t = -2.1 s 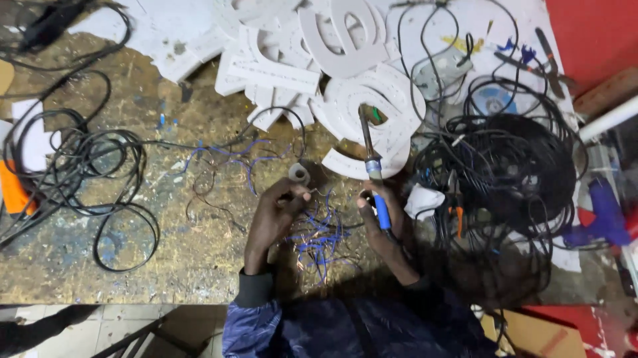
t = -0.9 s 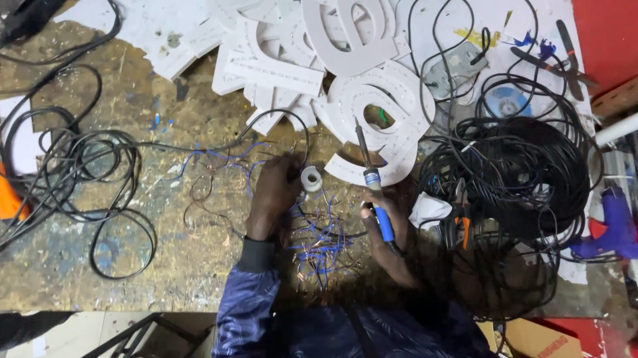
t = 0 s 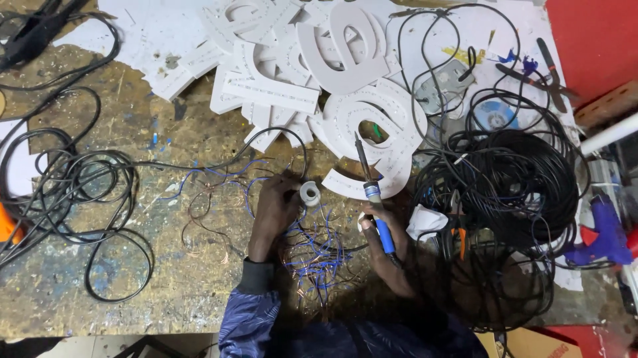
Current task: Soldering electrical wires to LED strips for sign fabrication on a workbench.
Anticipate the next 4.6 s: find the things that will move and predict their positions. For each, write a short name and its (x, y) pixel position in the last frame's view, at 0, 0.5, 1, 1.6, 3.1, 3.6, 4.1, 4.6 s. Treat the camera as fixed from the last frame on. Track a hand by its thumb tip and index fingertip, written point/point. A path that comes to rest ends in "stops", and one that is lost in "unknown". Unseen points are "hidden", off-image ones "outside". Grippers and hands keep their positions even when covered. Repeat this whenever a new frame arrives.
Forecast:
blue-handled soldering iron: (372, 191) (376, 196) (375, 198) (373, 201) (368, 212) stops
small white solder spool: (310, 193) (293, 184) (301, 195) (318, 204) stops
left hand: (301, 194)/(308, 189) (291, 190)/(292, 191) (294, 208)/(296, 208) (319, 205)/(320, 200) (319, 183)/(315, 185) stops
right hand: (366, 223)/(362, 212) (377, 226)/(375, 206) (375, 228)/(368, 211) (376, 228)/(374, 210) (384, 233)/(378, 214) stops

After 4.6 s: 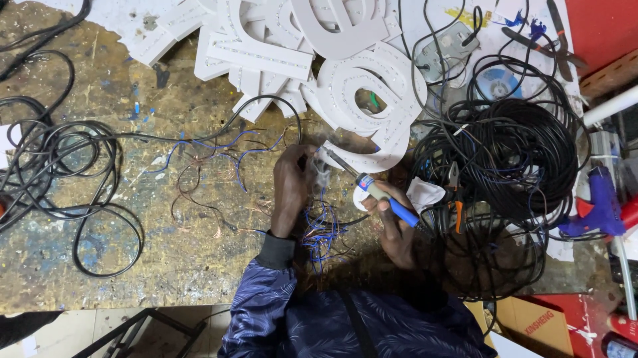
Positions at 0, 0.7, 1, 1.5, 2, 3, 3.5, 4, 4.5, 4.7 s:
left hand: (314, 158)/(316, 153) (313, 162)/(315, 156) (316, 179)/(318, 173) (295, 166)/(296, 164) (295, 162)/(292, 159) (284, 161)/(277, 156) (311, 158)/(313, 154) stops

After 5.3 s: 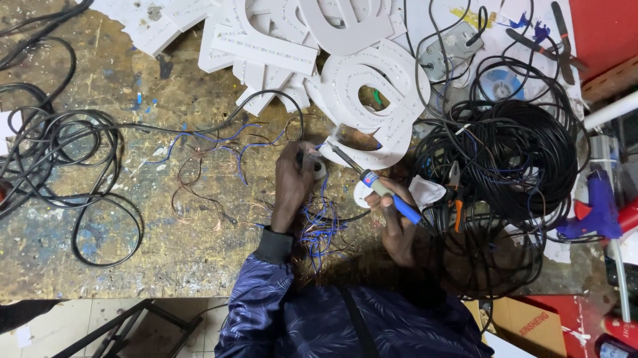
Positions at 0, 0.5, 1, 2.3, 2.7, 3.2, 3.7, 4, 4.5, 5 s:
blue-handled soldering iron: (370, 179) (369, 179) (372, 180) (369, 177) (374, 165) (343, 145) (349, 142) (354, 142) (354, 144) (381, 162)
short blue wire: hidden hidden hidden (227, 155) (263, 163) (323, 176) (290, 162) (311, 170) (329, 172) (317, 155)
left hand: (313, 153)/(315, 151) (319, 151)/(321, 151) (313, 177)/(312, 174) (256, 187)/(250, 173) (275, 175)/(268, 165) (324, 180)/(323, 176) (252, 158)/(249, 159) (213, 149)/(223, 146) (324, 174)/(324, 170) (313, 159)/(312, 156)
right hand: (387, 198)/(382, 179) (387, 197)/(381, 178) (391, 198)/(385, 179) (389, 196)/(381, 178) (378, 196)/(373, 180) (330, 176)/(330, 166) (335, 172)/(337, 173) (335, 173)/(337, 171) (339, 174)/(341, 169) (384, 186)/(389, 167)

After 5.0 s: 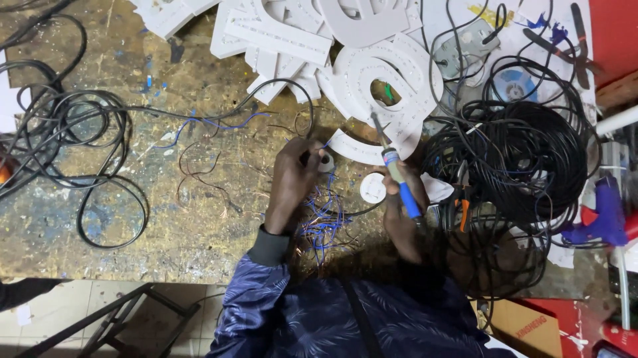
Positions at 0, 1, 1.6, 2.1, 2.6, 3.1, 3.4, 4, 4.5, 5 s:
blue-handled soldering iron: (390, 157) (378, 172) (378, 171) (380, 171) (381, 172) (382, 173) (383, 173) (387, 173) (391, 174) (398, 168)
left hand: (321, 151)/(320, 148) (329, 144)/(328, 143) (331, 143)/(329, 141) (329, 144)/(330, 141) (331, 144)/(330, 144) (335, 144)/(335, 143) (331, 145)/(333, 144) (330, 147)/(329, 140) (326, 175)/(329, 176) (294, 176)/(301, 167)
right hand: (392, 182)/(398, 163) (397, 189)/(393, 174) (398, 188)/(394, 173) (399, 188)/(395, 173) (399, 189)/(395, 174) (401, 189)/(396, 174) (402, 190)/(397, 175) (406, 190)/(402, 175) (413, 192)/(408, 177) (431, 178)/(417, 165)

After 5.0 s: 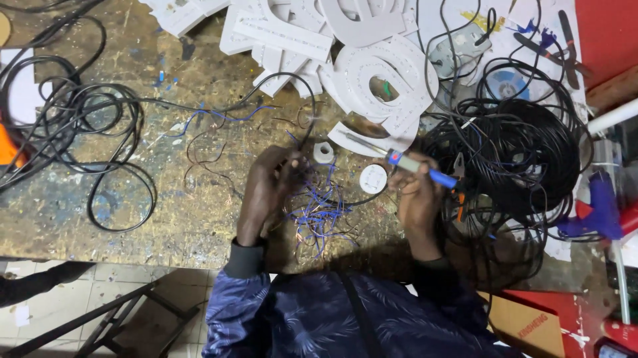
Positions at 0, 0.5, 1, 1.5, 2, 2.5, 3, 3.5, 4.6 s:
blue-handled soldering iron: (395, 158) (411, 129) (404, 150) (396, 154) (389, 153) stops
left hand: (296, 162)/(302, 153) (293, 158)/(292, 150) (310, 125)/(311, 122) (337, 137)/(340, 133) (332, 136)/(334, 134) (333, 134)/(333, 134) (332, 136)/(329, 134) (334, 135)/(332, 133) (342, 132)/(337, 129)
right hand: (426, 167)/(414, 156) (435, 143)/(431, 128) (430, 158)/(422, 149) (419, 164)/(412, 155) (412, 164)/(406, 154) stops

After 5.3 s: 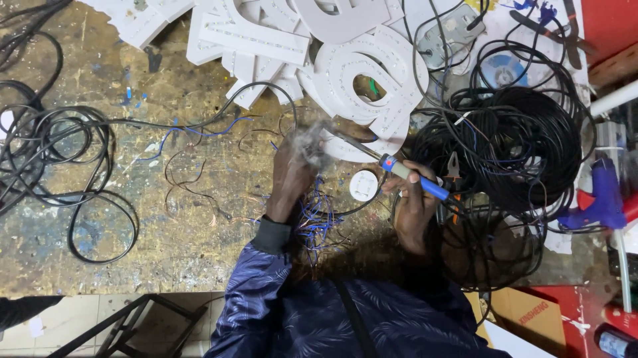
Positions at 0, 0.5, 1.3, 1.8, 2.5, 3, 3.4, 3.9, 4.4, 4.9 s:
blue-handled soldering iron: (388, 163) (392, 166) (445, 151) (467, 153) (379, 188) (347, 164) (381, 155) (394, 152) (387, 147) (339, 138)
white letter e with LED strip: (368, 99) (368, 99) (368, 99) (368, 99) (368, 99) (368, 99) (368, 99) (368, 99) (357, 92) (357, 94)
thin brown wire: (198, 194) (198, 194) (198, 194) (198, 194) (198, 194) (185, 187) (288, 137) (304, 124) (317, 114) hidden
left hand: (327, 150)/(318, 141) (330, 158)/(330, 138) (316, 205)/(314, 199) (308, 223)/(316, 211) (289, 224)/(294, 216) (171, 172)/(174, 168) (277, 133)/(277, 128) (329, 122)/(336, 120) (302, 114)/(298, 115) (293, 141)/(288, 122)
right hand: (414, 176)/(406, 163) (422, 180)/(413, 166) (483, 164)/(477, 156) (497, 150)/(476, 146) (404, 201)/(397, 188) (371, 179)/(368, 166) (404, 170)/(401, 157) (407, 176)/(409, 160) (399, 192)/(389, 163) (326, 171)/(327, 163)

